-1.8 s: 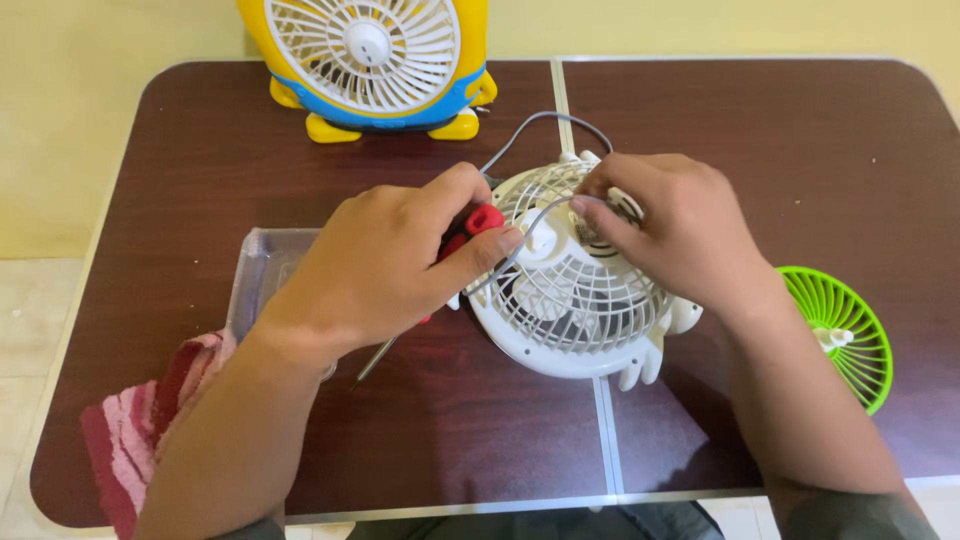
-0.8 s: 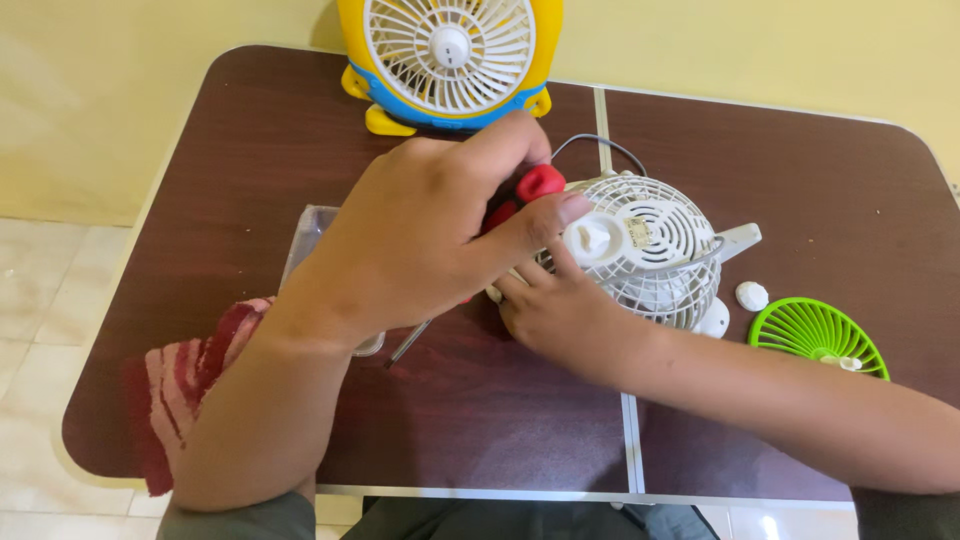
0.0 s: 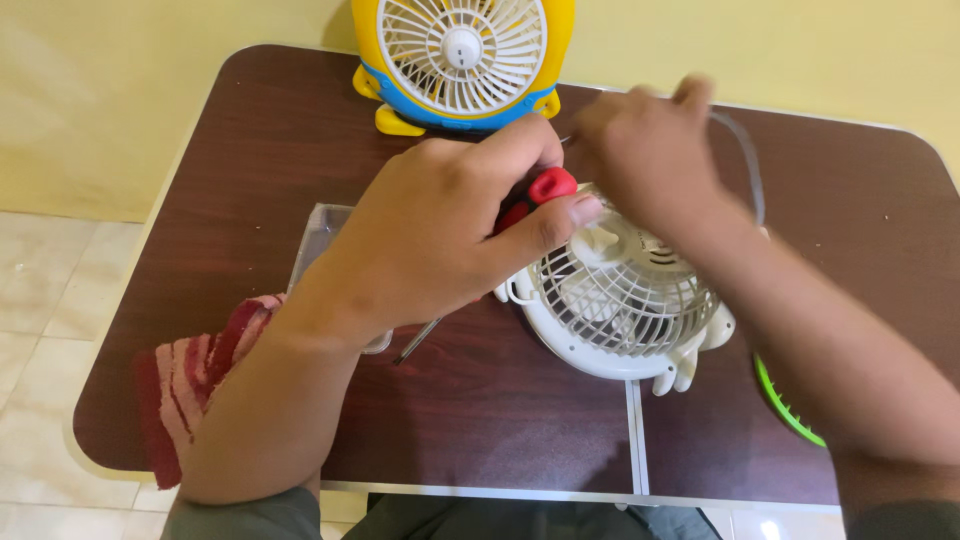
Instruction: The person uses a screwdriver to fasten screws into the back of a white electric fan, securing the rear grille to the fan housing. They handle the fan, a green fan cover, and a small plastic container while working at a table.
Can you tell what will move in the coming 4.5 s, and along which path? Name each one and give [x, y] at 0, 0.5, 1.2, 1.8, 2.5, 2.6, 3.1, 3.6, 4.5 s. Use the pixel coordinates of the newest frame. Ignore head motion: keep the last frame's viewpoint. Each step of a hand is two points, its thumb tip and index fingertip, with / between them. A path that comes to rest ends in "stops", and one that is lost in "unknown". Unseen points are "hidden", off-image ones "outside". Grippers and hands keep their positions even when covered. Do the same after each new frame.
red and black screwdriver: [502, 237] [602, 268] [613, 288] [620, 297] [612, 320] [608, 321] [605, 314] [599, 321] [483, 220]
white electric fan: [622, 278] [622, 278] [641, 267] [638, 264] [622, 264] [619, 262] [626, 267] [627, 270] [630, 263]
left hand: [589, 211]/[537, 186] [637, 281]/[616, 241] [631, 322]/[610, 284] [631, 334]/[632, 290] [612, 342]/[632, 302] [619, 348]/[626, 303] [607, 340]/[608, 293] [611, 352]/[606, 299] [478, 203]/[487, 187]
right hand: [588, 152]/[594, 145] [640, 207]/[627, 182] [636, 242]/[612, 215] [643, 253]/[610, 225] [641, 281]/[634, 266] [634, 302]/[633, 275] [633, 320]/[626, 275] [626, 318]/[621, 275] [600, 323]/[605, 267]

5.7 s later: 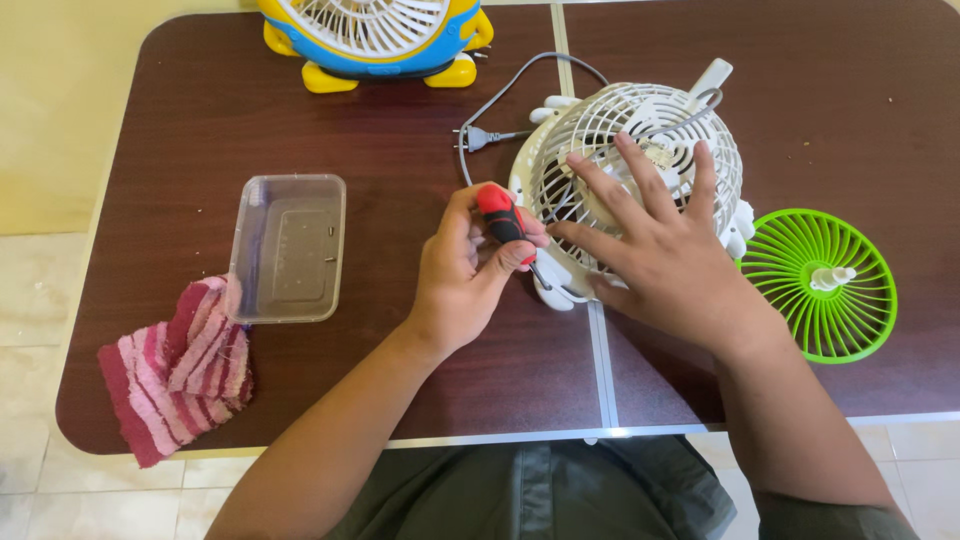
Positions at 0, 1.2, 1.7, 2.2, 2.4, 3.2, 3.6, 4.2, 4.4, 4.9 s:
red and black screwdriver: [513, 235] [585, 242] [579, 241] [578, 240] [580, 244] [568, 246] [574, 242] [515, 212] [497, 209] [458, 217]
white electric fan: [630, 189] [653, 196] [647, 188] [645, 185] [643, 184] [641, 185] [640, 184] [628, 184] [623, 187] [613, 188]
left hand: [532, 246]/[510, 199] [598, 269]/[586, 211] [565, 254]/[585, 210] [564, 260]/[567, 201] [566, 258]/[588, 207] [581, 283]/[562, 216] [582, 280]/[573, 214] [545, 227]/[521, 175] [513, 222]/[486, 201] [469, 235]/[444, 217]
right hand: [584, 285]/[559, 227] [589, 288]/[603, 186] [566, 279]/[587, 234] [570, 283]/[578, 235] [571, 289]/[576, 241] [569, 283]/[574, 240] [565, 284]/[571, 245] [568, 266]/[564, 236] [602, 223]/[594, 206] [627, 187]/[649, 127]

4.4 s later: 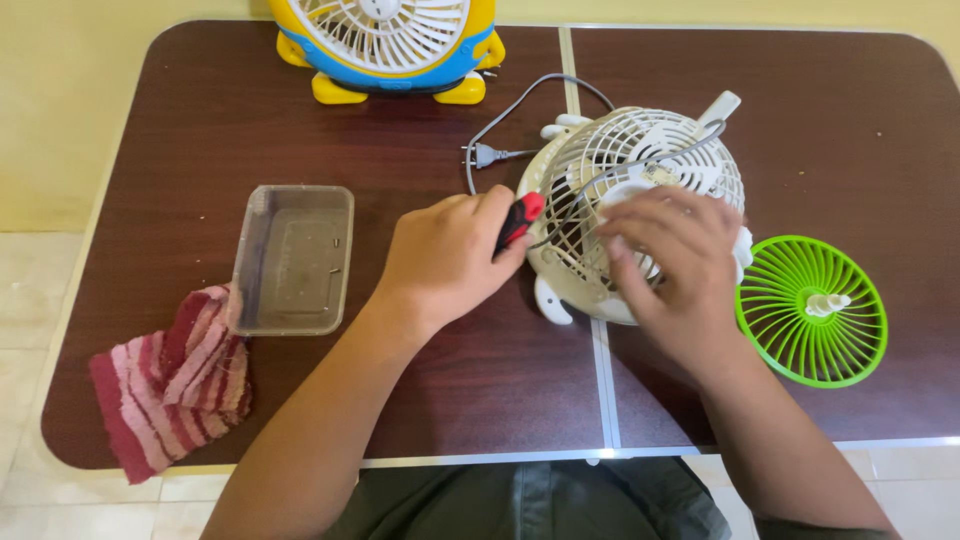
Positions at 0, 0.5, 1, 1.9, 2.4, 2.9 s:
red and black screwdriver: [511, 226] [468, 232] [459, 239] [439, 254] stops
white electric fan: [636, 212] [624, 212] [616, 222] [600, 213] [634, 204] [647, 219]
left hand: [524, 240]/[500, 218] [477, 249]/[453, 230] [532, 269]/[524, 249] [582, 354]/[587, 345] [629, 354]/[638, 327] [657, 368]/[659, 346]
right hand: [614, 245]/[607, 228] [637, 211]/[661, 154] [640, 230]/[639, 174] [698, 336]/[689, 324] [661, 366]/[639, 332] [653, 356]/[636, 335]

